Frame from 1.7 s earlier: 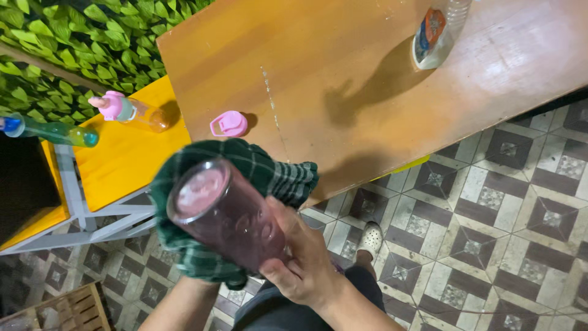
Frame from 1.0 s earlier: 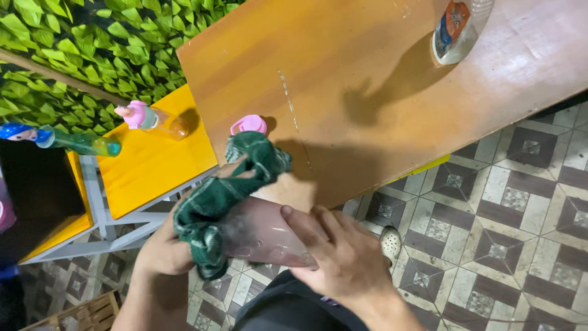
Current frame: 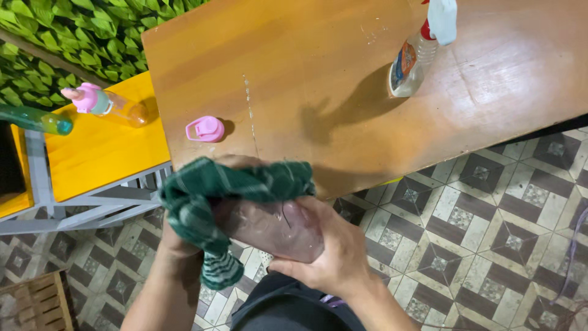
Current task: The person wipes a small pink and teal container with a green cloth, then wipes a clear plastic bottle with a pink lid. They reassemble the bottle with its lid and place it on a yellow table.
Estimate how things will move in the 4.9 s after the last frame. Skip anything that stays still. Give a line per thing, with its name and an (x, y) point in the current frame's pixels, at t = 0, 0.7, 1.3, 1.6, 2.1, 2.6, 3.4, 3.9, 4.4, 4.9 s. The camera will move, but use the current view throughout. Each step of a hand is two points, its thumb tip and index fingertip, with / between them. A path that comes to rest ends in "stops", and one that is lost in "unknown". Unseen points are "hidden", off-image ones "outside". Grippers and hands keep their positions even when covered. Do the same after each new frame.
clear pink plastic bottle: (271, 227) (169, 211) (161, 221) (218, 225) (231, 209) (172, 202) (172, 179) (200, 165) (258, 95) (239, 119)
green plaid cloth: (221, 193) (140, 163) (170, 274) (175, 258) (208, 247) (141, 186) (123, 201) (163, 186) (231, 155) (205, 162)
left hand: (207, 210)/(247, 179) (158, 210)/(185, 172) (215, 259)/(226, 215) (240, 245)/(240, 201) (210, 246)/(241, 198) (141, 220)/(167, 176) (167, 213)/(180, 182) (204, 198)/(207, 167) (247, 172)/(247, 151) (170, 174)/(171, 134)
right hand: (272, 262)/(302, 197) (164, 263)/(209, 197) (161, 284)/(227, 181) (235, 274)/(238, 198) (231, 263)/(265, 179) (182, 249)/(207, 184) (158, 232)/(201, 174) (199, 212)/(230, 149) (249, 148)/(288, 98) (258, 115)/(241, 79)

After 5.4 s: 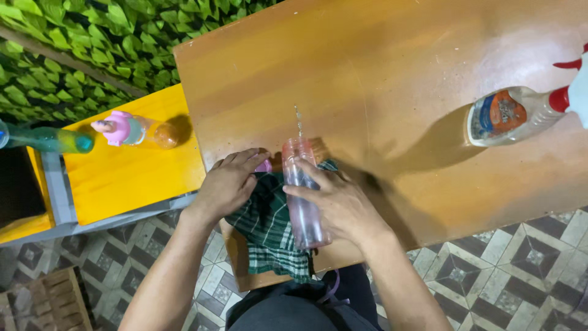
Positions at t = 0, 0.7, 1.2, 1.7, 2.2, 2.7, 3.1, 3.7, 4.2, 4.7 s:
clear pink plastic bottle: (305, 195) (300, 193) (305, 236) (326, 266) (278, 295) (164, 325) (119, 314) (105, 262) (59, 251) (16, 227)
pink bottle lid with loop handle: (263, 165) (217, 162) (225, 207) (243, 253) (195, 303) (105, 326) (63, 313) (24, 283) (4, 258) outside
left hand: (250, 179)/(264, 153) (230, 180)/(210, 140) (229, 218)/(227, 175) (247, 262)/(243, 219) (206, 308)/(196, 272) (103, 314)/(118, 300) (58, 307)/(73, 291) (34, 288)/(31, 265) outside/(15, 238) outside
right hand: (315, 223)/(289, 191) (299, 240)/(328, 190) (348, 275)/(335, 246) (380, 303)/(354, 285) outside/(301, 295) outside outside (103, 277)/(118, 219) (69, 262)/(16, 261) (13, 244)/(27, 199)

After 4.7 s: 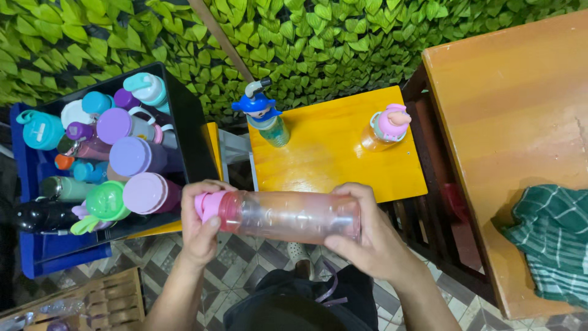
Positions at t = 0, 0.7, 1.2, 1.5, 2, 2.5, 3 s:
clear pink plastic bottle: (291, 216) (300, 211) (309, 213) (294, 204) (276, 179) (281, 172) (279, 165)
pink bottle lid with loop handle: (210, 209) (228, 203) (243, 203) (252, 190) (264, 182) (268, 165) (259, 154)
left hand: (218, 220)/(214, 189) (239, 211)/(232, 183) (257, 208)/(249, 182) (253, 228)/(241, 166) (276, 196)/(256, 160) (278, 189)/(262, 153) (273, 225)/(276, 223)
right hand: (329, 239)/(339, 190) (365, 203)/(346, 187) (340, 241)/(342, 195) (315, 231)/(319, 189) (282, 193)/(289, 162) (287, 199)/(311, 166) (328, 321)/(335, 302)

